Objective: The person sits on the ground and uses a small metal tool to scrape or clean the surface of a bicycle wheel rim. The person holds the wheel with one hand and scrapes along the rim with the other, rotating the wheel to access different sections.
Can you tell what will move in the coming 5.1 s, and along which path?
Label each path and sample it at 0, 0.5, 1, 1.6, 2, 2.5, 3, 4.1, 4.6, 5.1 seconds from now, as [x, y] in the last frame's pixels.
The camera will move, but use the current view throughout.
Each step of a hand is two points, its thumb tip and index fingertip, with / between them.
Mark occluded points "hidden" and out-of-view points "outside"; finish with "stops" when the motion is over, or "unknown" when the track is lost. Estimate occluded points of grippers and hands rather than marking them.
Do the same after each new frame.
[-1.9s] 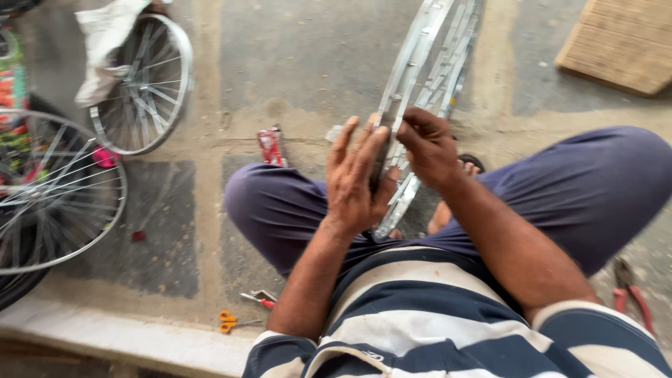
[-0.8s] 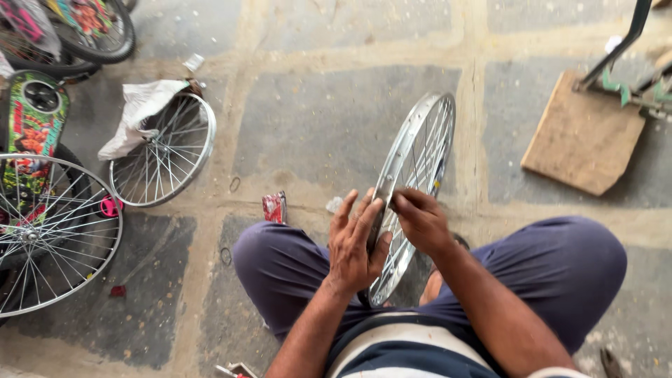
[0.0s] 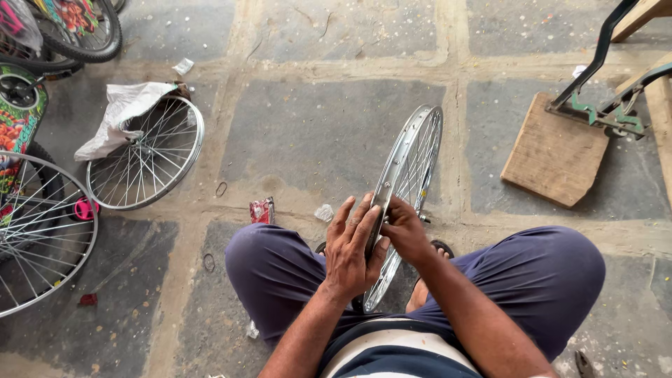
silver spoked bicycle wheel: [404, 197] [402, 199] [404, 196] [409, 196] [410, 196] [415, 197] [417, 196] [424, 207] [428, 204] [420, 207]
left hand: [384, 238]/[376, 207] [386, 241]/[376, 210] [386, 241]/[376, 211] [396, 249]/[363, 202] [400, 249]/[361, 200] [410, 256]/[368, 204] [410, 258]/[371, 205] [407, 211]/[429, 213] [405, 218]/[426, 212] [397, 219]/[416, 209]
right hand: [375, 227]/[374, 207] [391, 221]/[388, 209] [386, 222]/[387, 211] [377, 219]/[376, 205] [387, 227]/[395, 212] [412, 234]/[390, 216] [417, 227]/[412, 212] [411, 231]/[410, 200] [409, 227]/[415, 198] [409, 221]/[412, 198]

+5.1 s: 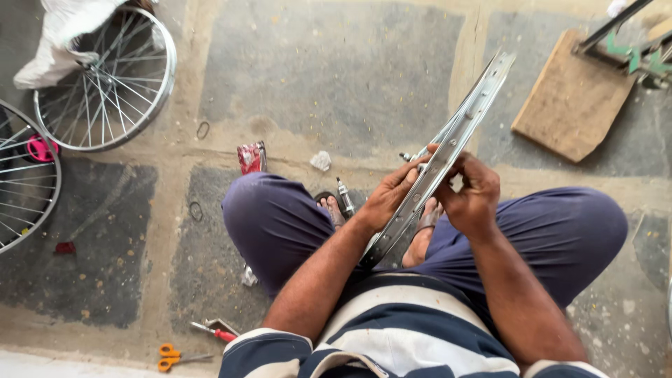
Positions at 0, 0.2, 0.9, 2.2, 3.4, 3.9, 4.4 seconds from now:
silver spoked bicycle wheel: [439, 160] [428, 174] [426, 176] [434, 163] stops
left hand: [411, 173]/[432, 161] [415, 171]/[435, 177] [408, 173]/[428, 170] [402, 175]/[421, 164] [391, 157]/[397, 150] unknown
right hand: [427, 176]/[433, 150] [421, 197]/[420, 160] [417, 199]/[412, 170] [420, 193]/[415, 161] [404, 180]/[417, 166] [432, 179]/[424, 165] [432, 177]/[422, 165]

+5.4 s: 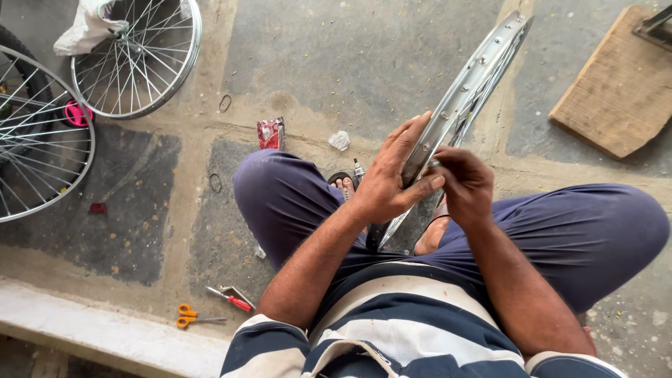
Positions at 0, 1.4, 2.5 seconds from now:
silver spoked bicycle wheel: [452, 128] [432, 140] [434, 145]
left hand: [440, 181]/[423, 114] [430, 196]/[414, 127] [433, 198]/[416, 130]
right hand: [440, 168]/[441, 155] [451, 135]/[438, 141] [438, 156]/[444, 145]

